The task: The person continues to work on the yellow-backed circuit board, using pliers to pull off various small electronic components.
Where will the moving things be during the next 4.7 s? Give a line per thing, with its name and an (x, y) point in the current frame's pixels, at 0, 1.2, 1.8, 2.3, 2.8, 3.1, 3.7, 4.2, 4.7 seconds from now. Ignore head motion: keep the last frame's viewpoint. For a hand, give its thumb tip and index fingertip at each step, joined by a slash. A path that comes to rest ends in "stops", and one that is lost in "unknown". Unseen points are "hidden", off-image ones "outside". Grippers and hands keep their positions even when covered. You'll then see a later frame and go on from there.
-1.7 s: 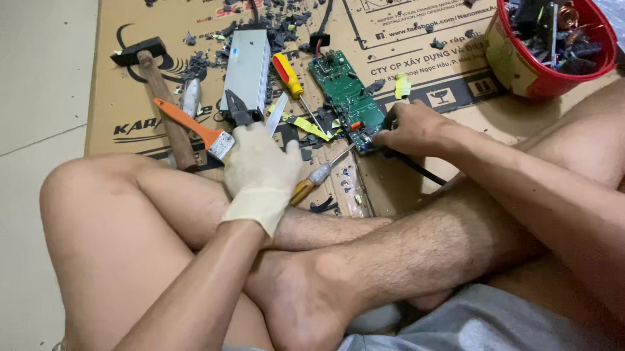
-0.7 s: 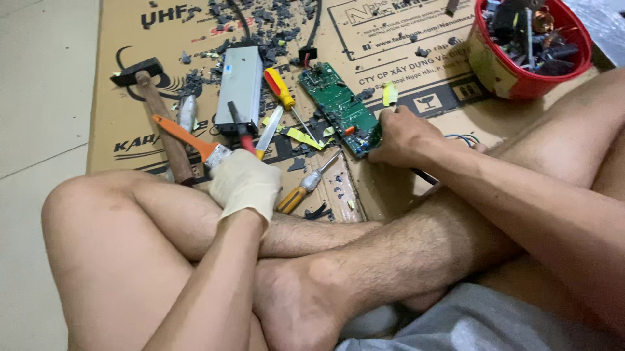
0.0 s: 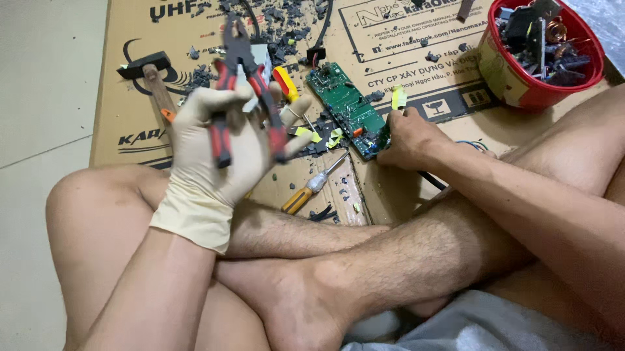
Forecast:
red and black pliers: (244, 86) (333, 150) (342, 163) (339, 170) (327, 149) (335, 164) (346, 160) (333, 157) (334, 172)
green circuit board: (348, 109) (348, 110) (335, 120) (335, 121) (334, 123) (334, 120) (340, 114) (339, 120) (340, 122)
yellow-handled screwdriver: (292, 97) (292, 97) (273, 111) (278, 106) stops
left hand: (237, 97)/(239, 100) (309, 157)/(309, 138) (351, 186)/(325, 197) (361, 178)/(354, 178) (340, 184)/(325, 186) (327, 188)/(308, 181) (345, 194)/(341, 181) (352, 161)/(349, 166) (348, 168)/(351, 181)
right hand: (377, 157)/(392, 133) (381, 159)/(392, 127) (388, 157)/(386, 128) (394, 153)/(386, 128) (389, 154)/(383, 130) (390, 154)/(385, 130) (396, 148)/(387, 127) (402, 142)/(387, 125) (393, 156)/(385, 130)

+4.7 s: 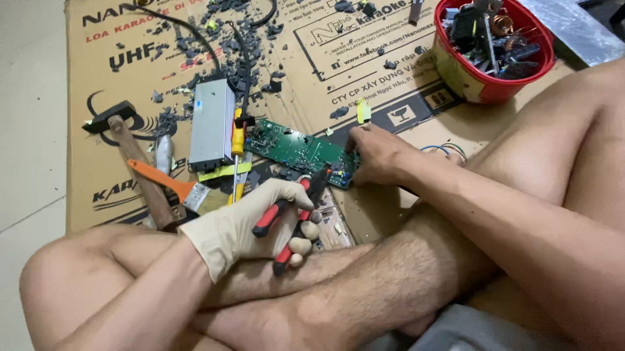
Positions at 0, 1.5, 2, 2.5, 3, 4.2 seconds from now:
red and black pliers: (298, 210) (288, 200) (303, 213) (295, 183) (285, 207) (292, 176)
green circuit board: (301, 152) (300, 140) stops
small orange capacitor: (328, 171) (328, 171) (328, 171) (328, 171) (328, 171) (315, 159)
left hand: (310, 204)/(317, 215) (300, 188)/(308, 198) (328, 205)/(320, 210) (285, 164)/(319, 178) (307, 202)/(309, 209) (291, 199)/(264, 166)
right hand: (358, 178)/(347, 152) (353, 164)/(347, 152) (341, 171)/(341, 157) stops

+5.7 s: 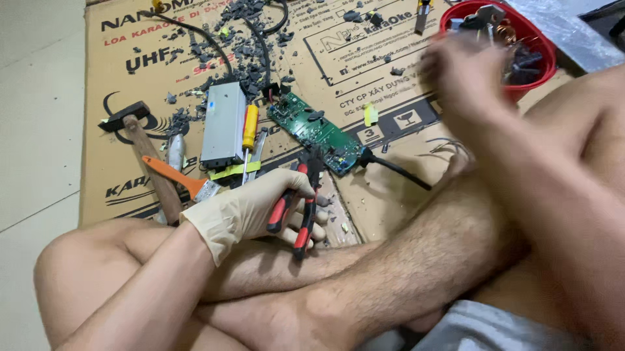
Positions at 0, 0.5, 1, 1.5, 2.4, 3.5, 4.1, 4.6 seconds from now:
red and black pliers: (301, 195) (256, 162) (247, 172) stops
green circuit board: (315, 133) (309, 140) (306, 140) (301, 171) (306, 159) (303, 166) (323, 165) (308, 157)
screwdriver with amber and clear handle: (288, 233) (288, 233) (272, 233) (274, 209) hidden hidden hidden hidden
left hand: (311, 197)/(318, 198) (260, 181)/(254, 185) (288, 233)/(278, 230) (293, 201)/(284, 201) (313, 195)/(314, 200) (296, 208)/(301, 212) (313, 184)/(303, 168) (304, 209)/(304, 209)
right hand: (436, 50)/(431, 46) (352, 151)/(368, 146) (353, 164)/(358, 164) (330, 189)/(348, 194) (336, 185)/(342, 181) (338, 184)/(342, 180) (340, 180)/(345, 179) (338, 177)/(343, 175)

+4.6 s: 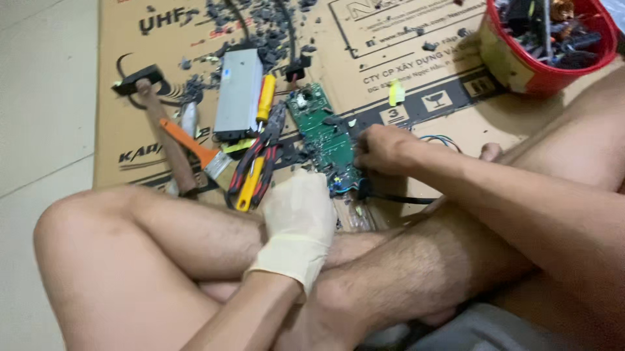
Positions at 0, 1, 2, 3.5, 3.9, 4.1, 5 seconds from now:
screwdriver with amber and clear handle: hidden (300, 197) (308, 186) stops
left hand: (318, 194)/(319, 194) (294, 192)/(300, 186) (300, 184)/(309, 186) (302, 189)/(311, 185) (304, 188)/(313, 184) (303, 181)/(309, 183) (305, 191)/(315, 186)
right hand: (356, 161)/(361, 159) (334, 165)/(356, 158) (340, 169)/(351, 147) stops

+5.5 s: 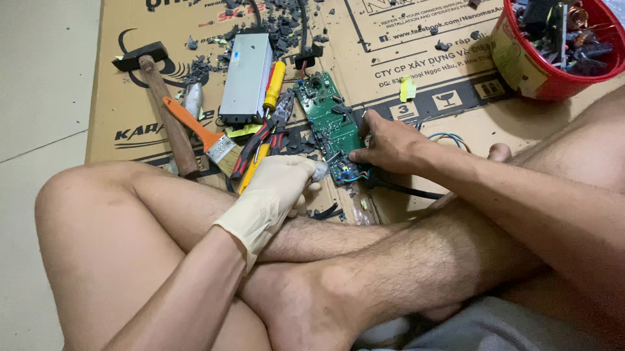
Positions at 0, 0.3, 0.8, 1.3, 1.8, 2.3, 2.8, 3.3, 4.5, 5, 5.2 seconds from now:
green circuit board: (331, 126) (330, 126) (331, 126) (331, 127) (330, 128) (331, 127) (332, 125) (319, 108) (332, 127) stops
screwdriver with amber and clear handle: (318, 171) (321, 169) (315, 163) (317, 171) (312, 166) (307, 162) (288, 147) (288, 149) (306, 156) stops
left hand: (317, 170)/(325, 170) (320, 169)/(329, 169) (304, 158)/(312, 159) (313, 170)/(314, 177) (303, 163)/(311, 161) (307, 168)/(313, 167) (294, 142)/(294, 139) (281, 148)/(289, 137) (309, 158)/(318, 152) (306, 160)/(321, 155) (307, 171)/(321, 162)
right hand: (354, 157)/(364, 135) (354, 156)/(365, 136) (355, 156)/(367, 134) (351, 155)/(365, 135) (347, 154)/(355, 124) (348, 153)/(355, 122) (349, 149)/(356, 124) (306, 144)/(322, 128) (350, 151)/(353, 115) stops

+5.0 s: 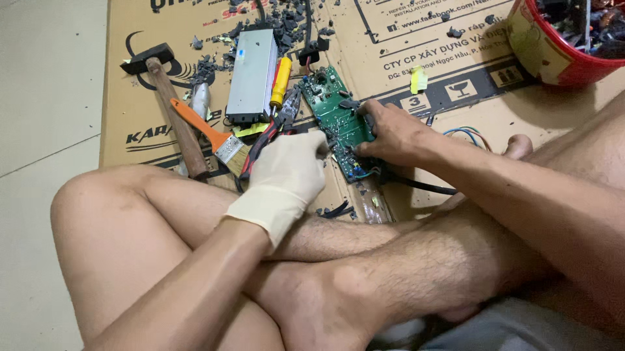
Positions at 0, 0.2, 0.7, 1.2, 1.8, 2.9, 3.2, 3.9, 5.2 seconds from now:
screwdriver with amber and clear handle: (318, 153) (318, 154) (317, 157) (317, 160) (319, 161) (301, 159) (319, 166) hidden hidden
left hand: (313, 159)/(329, 154) (314, 171)/(328, 160) (314, 172)/(327, 159) (317, 167)/(324, 159) (316, 173)/(323, 164) (305, 159)/(307, 149) (320, 168)/(328, 161) (320, 175)/(328, 159) (325, 187)/(339, 171)

